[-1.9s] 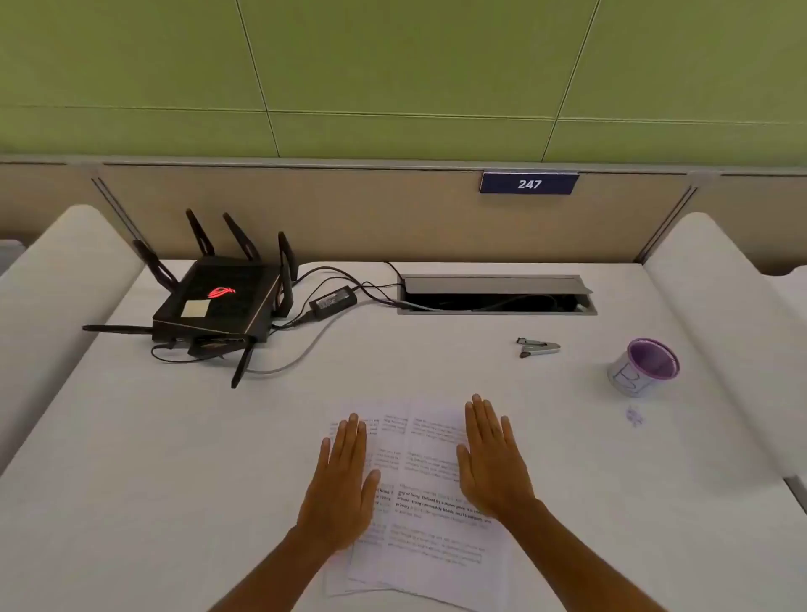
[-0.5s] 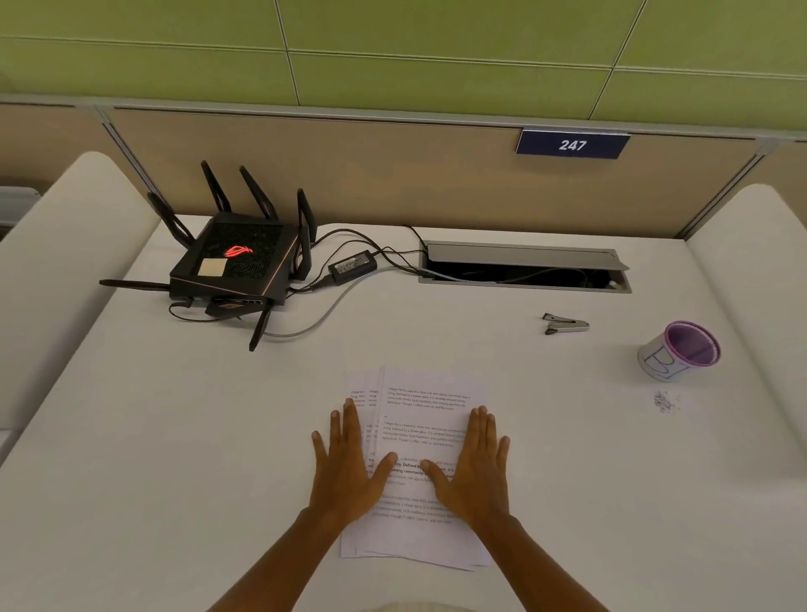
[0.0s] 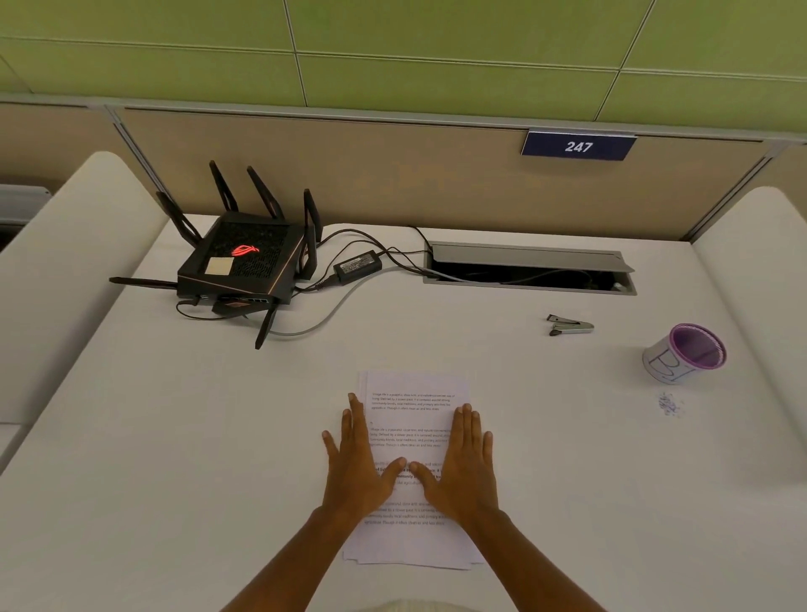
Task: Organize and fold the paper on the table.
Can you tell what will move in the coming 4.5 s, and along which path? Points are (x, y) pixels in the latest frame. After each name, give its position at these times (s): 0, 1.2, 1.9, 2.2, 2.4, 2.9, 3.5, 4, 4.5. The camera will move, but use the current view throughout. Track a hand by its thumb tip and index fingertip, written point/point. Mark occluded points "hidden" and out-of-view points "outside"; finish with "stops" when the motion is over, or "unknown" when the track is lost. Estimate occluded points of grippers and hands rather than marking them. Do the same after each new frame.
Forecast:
stack of printed paper sheets: (412, 464) (416, 467) (432, 451) (438, 423) (445, 401) (443, 393) (401, 393) (399, 409) (428, 399)
left hand: (408, 453)/(354, 398) (381, 454)/(361, 437) (395, 435)/(387, 413) (397, 416)/(395, 400) (402, 398)/(391, 380) (410, 406)/(383, 384) (377, 408)/(371, 395) (369, 418)/(355, 399) (356, 395)/(351, 382)
right hand: (410, 458)/(463, 409) (412, 461)/(464, 409) (465, 431)/(466, 420) (474, 419)/(478, 404) (480, 400)/(487, 381) (470, 412)/(486, 387) (472, 433)/(475, 420) (467, 432)/(471, 414) (507, 401)/(505, 390)

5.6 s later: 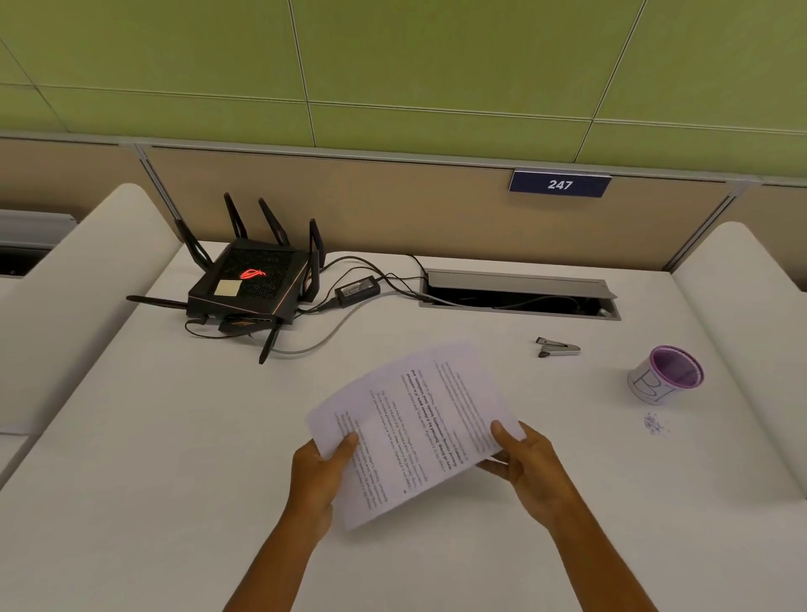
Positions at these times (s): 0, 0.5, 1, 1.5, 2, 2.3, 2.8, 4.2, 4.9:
stack of printed paper sheets: (414, 429) (422, 443) (421, 423) (433, 415) (417, 411) (383, 403) (410, 436) (423, 448) (438, 483)
left hand: (354, 433)/(349, 427) (379, 473)/(370, 462) (394, 409)/(392, 398) (401, 418)/(398, 417) (389, 413)/(386, 413) (360, 413)/(351, 400) (326, 429)/(325, 416) (344, 446)/(334, 424) (416, 403)/(423, 397)
right hand: (495, 427)/(484, 417) (457, 434)/(461, 418) (460, 412)/(455, 400) (465, 422)/(465, 411) (461, 433)/(460, 418) (469, 440)/(465, 427) (480, 433)/(483, 420) (482, 412)/(483, 405) (453, 411)/(455, 407)

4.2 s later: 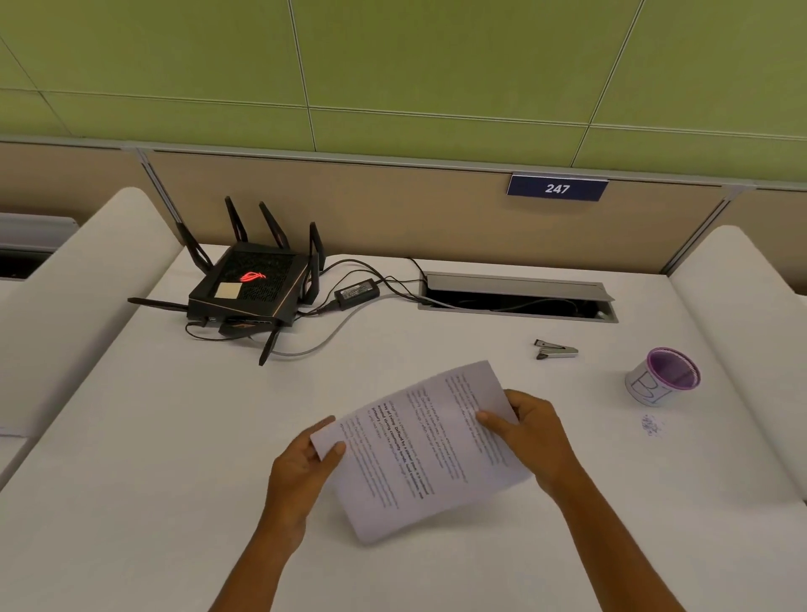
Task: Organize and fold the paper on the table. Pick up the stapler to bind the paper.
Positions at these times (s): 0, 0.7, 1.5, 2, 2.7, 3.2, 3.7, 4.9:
stack of printed paper sheets: (421, 449) (436, 484) (425, 465) (426, 463) (421, 476) (415, 497) (412, 509) (411, 505)
small metal stapler: (555, 350) (555, 350) (555, 350) (548, 348) (496, 347) (448, 393) (437, 407) (430, 410)
left hand: (343, 447)/(333, 425) (414, 403)/(421, 398) (402, 396)/(411, 389) (407, 399)/(414, 399) (406, 408)/(416, 411) (410, 419)/(418, 426) (410, 431)/(415, 438) (437, 419)/(429, 411)
right hand: (480, 413)/(481, 406) (451, 412)/(453, 408) (517, 363)/(522, 340) (537, 361)/(539, 336) (488, 354)/(485, 342) (434, 411)/(426, 386) (427, 424)/(416, 401) (429, 412)/(415, 405)

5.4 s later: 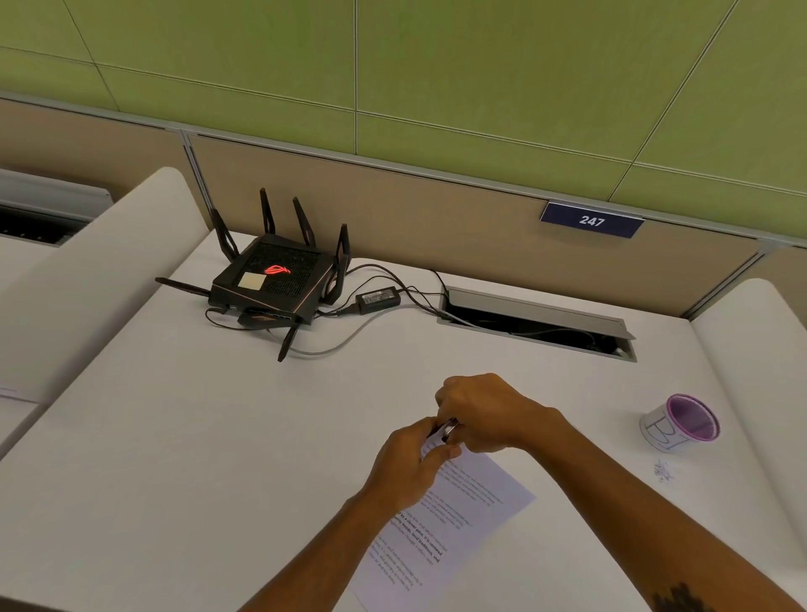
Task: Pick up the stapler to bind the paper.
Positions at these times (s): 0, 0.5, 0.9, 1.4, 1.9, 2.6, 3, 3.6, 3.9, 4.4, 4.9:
stack of printed paper sheets: (435, 525) (427, 519) (421, 509) (451, 490) (437, 383) (440, 444) (422, 439) (418, 414) (412, 390) (412, 377) (411, 376)
small metal stapler: (450, 429) (461, 424) (486, 388) (467, 434) (511, 417) (516, 419) (520, 448) (487, 422) (471, 395) (466, 381) (463, 380)
left hand: (456, 437)/(452, 435) (441, 445)/(436, 409) (430, 425)/(426, 412) (445, 418)/(446, 397) (470, 437)/(444, 385) (402, 428)/(401, 408) (391, 418)/(390, 399) (385, 407)/(375, 381) (383, 377)/(378, 354) (385, 369)/(378, 345) (381, 374)/(375, 351)
right hand: (443, 430)/(438, 424) (454, 443)/(443, 413) (467, 399)/(474, 373) (442, 415)/(442, 407) (473, 402)/(470, 417) (477, 404)/(466, 398) (488, 434)/(493, 427) (462, 419)/(466, 417) (452, 395)/(454, 393) (450, 380)/(457, 382) (448, 381)/(457, 383)

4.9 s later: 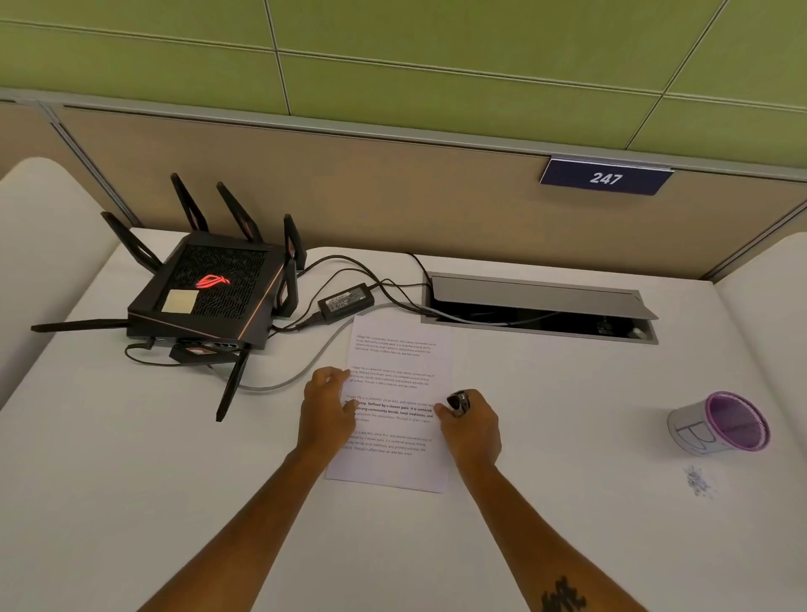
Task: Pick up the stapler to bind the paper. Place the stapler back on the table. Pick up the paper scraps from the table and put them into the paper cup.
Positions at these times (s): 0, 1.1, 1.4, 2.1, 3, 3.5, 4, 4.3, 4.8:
small metal stapler: (459, 403) (537, 408) (570, 392) (575, 364) (587, 368) stops
left hand: (358, 401)/(348, 373) (421, 476)/(393, 430) (433, 495)/(403, 447) (447, 508)/(406, 461) (505, 535)/(465, 472) (577, 564)/(539, 499) (576, 565)/(544, 502) stops
right hand: (440, 404)/(451, 405) (537, 421)/(531, 397) (566, 406)/(563, 383) (580, 375)/(569, 355) (608, 461)/(620, 422) (726, 519)/(740, 484) (720, 520)/(712, 475) (717, 521)/(709, 476) (689, 527)/(726, 497)

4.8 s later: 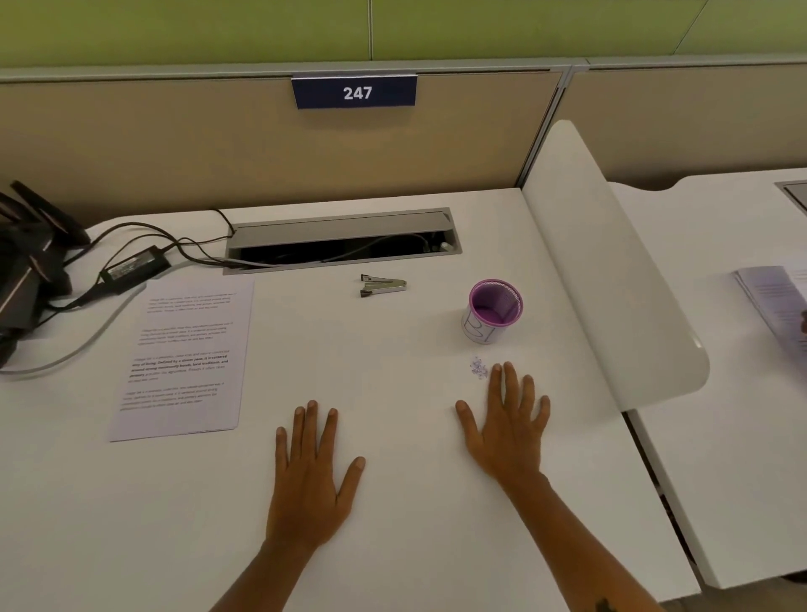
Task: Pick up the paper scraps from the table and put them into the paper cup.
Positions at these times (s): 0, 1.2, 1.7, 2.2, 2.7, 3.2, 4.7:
pinch of small paper scraps: (479, 367) (475, 368) (491, 364) (528, 327) (499, 302) hidden hidden
right hand: (464, 405)/(500, 373) (496, 388)/(479, 373) (496, 369)/(487, 363) (532, 332)/(526, 324) (499, 301)/(502, 293) (505, 299)/(500, 292) (455, 394)/(485, 360)

